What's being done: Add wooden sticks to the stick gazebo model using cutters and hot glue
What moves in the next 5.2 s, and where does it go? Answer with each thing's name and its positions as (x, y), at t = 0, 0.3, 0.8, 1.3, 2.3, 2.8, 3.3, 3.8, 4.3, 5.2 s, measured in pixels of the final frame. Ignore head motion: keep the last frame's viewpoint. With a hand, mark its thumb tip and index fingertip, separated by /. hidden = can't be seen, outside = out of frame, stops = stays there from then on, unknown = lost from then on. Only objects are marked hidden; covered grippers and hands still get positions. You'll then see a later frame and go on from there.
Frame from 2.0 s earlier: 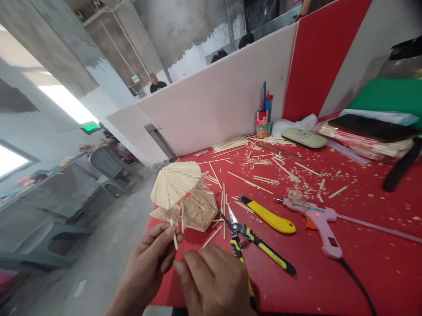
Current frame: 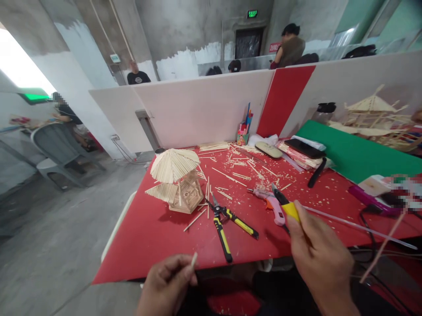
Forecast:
short wooden stick: (193, 262) (195, 245) (191, 249) (175, 244) (169, 222) (171, 199) (173, 196) (174, 196) (172, 196) (181, 201)
yellow utility knife: (289, 209) (219, 253) (217, 255) (203, 248) (245, 206) stops
left hand: (199, 251)/(197, 263) (198, 244)/(198, 252) (194, 252)/(193, 265) (179, 245)/(176, 259) (169, 222)/(167, 235) (166, 202)/(171, 195) (174, 206)/(177, 194) (175, 206)/(176, 191) (170, 203)/(169, 197) (182, 199)/(188, 198)
right hand: (272, 228)/(272, 206) (225, 267)/(214, 241) (222, 266)/(213, 242) (201, 257)/(195, 236) (173, 242)/(164, 234) (181, 205)/(175, 198) (181, 200)/(176, 195) (180, 199)/(175, 194) (182, 198)/(176, 195) (182, 208)/(177, 203)

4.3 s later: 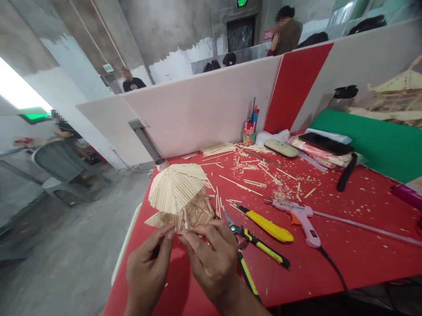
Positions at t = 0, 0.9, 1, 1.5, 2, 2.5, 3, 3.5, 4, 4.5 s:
short wooden stick: (178, 231) (190, 235) (189, 235) (189, 235) (189, 236) (190, 239) (191, 237) (191, 238) (192, 238) (187, 237)
left hand: (176, 239)/(175, 230) (191, 230)/(198, 230) (190, 228)/(195, 229) (192, 224)/(193, 227) (195, 222)/(190, 229) (195, 223)/(189, 230) (195, 225)/(192, 228) (195, 225)/(192, 228) (195, 225)/(192, 228) (191, 235)/(193, 228)
right hand: (191, 236)/(183, 233) (192, 246)/(185, 243) (192, 247)/(185, 244) (189, 245)/(183, 244) (185, 248)/(181, 246) (185, 252)/(183, 242) (190, 250)/(186, 245) (190, 249)/(186, 244) (192, 249)/(188, 244) (192, 247)/(187, 243)

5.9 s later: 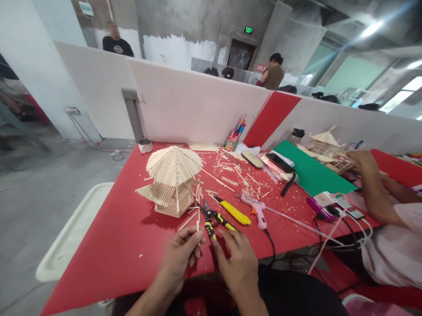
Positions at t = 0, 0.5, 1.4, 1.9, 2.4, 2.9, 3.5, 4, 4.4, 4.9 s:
short wooden stick: (198, 232) (200, 229) (204, 233) (205, 235) (203, 236) (201, 238) (202, 238) (199, 238) (193, 242) (188, 228)
yellow utility knife: (233, 211) (230, 207) (224, 246) (225, 249) (223, 252) (222, 252) (220, 253) (220, 250) (232, 215) (237, 227)
left hand: (204, 231)/(203, 233) (206, 229)/(204, 229) (210, 235)/(209, 237) (211, 239)/(211, 239) (209, 241)/(205, 242) (206, 241)/(204, 249) (206, 241)/(205, 251) (205, 239)/(201, 257) (198, 235)/(197, 237) (185, 227)/(189, 226)
right hand: (214, 241)/(219, 231) (229, 219)/(231, 209) (228, 256)/(222, 236) (229, 258)/(221, 240) (229, 263)/(222, 240) (227, 263)/(226, 240) (226, 265)/(219, 245) (226, 260)/(224, 242) (234, 217)/(233, 209) (193, 246)/(188, 237)

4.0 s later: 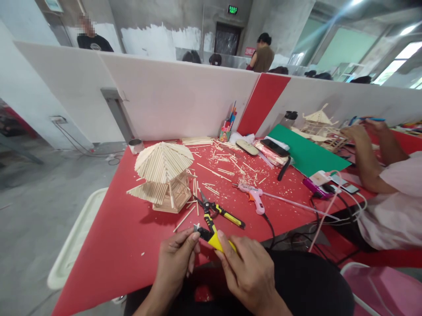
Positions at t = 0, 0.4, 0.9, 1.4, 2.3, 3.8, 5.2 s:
short wooden stick: (196, 232) (190, 237) (183, 224) (169, 201) (168, 201) (172, 207) (170, 206)
yellow utility knife: (218, 241) (228, 206) (235, 217) stops
left hand: (202, 232)/(200, 250) (193, 230)/(194, 232) (181, 224)/(185, 222) (171, 203)/(178, 201) (171, 194)/(176, 195) (174, 197)/(173, 202) (179, 204)/(179, 202)
right hand: (224, 250)/(221, 233) (230, 208)/(229, 200) (189, 241)/(182, 233) (176, 215)/(165, 207) (173, 210)/(164, 207) (173, 214)/(167, 211) (177, 212)/(171, 210)

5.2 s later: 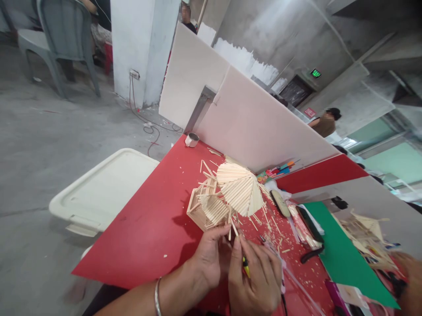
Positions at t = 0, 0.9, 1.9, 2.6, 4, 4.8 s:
short wooden stick: (235, 230) (233, 229) (249, 252) (246, 263) (247, 268) (247, 269)
yellow utility knife: (247, 270) (247, 270) (247, 270) (254, 255) (260, 299) (263, 305)
left hand: (231, 228)/(235, 227) (232, 225)/(235, 229) (246, 256)/(252, 253) (258, 273)/(245, 262) (255, 281)/(242, 276) (255, 281)/(243, 288)
right hand: (239, 241)/(239, 237) (236, 242)/(236, 238) (253, 272)/(255, 266) (262, 264)/(259, 254) outside/(257, 285) outside/(259, 290)

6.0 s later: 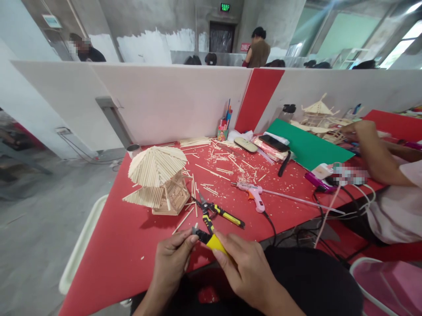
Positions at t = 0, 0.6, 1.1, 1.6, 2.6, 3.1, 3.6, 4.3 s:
short wooden stick: (194, 233) (193, 234) (187, 238) (178, 231) (167, 207) (167, 209) (168, 212) (170, 212)
yellow utility knife: (216, 243) (214, 244) (240, 209) (245, 222) stops
left hand: (199, 235)/(198, 236) (196, 235)/(197, 239) (189, 231)/(192, 231) (176, 227)/(184, 225) (166, 202)/(173, 200) (169, 205)/(174, 204) stops
right hand: (219, 251)/(211, 232) (216, 252)/(209, 232) (239, 208)/(240, 201) (185, 249)/(173, 243) (172, 216)/(162, 213) (170, 219)/(160, 215) (167, 221)/(159, 215) (171, 221)/(165, 216)

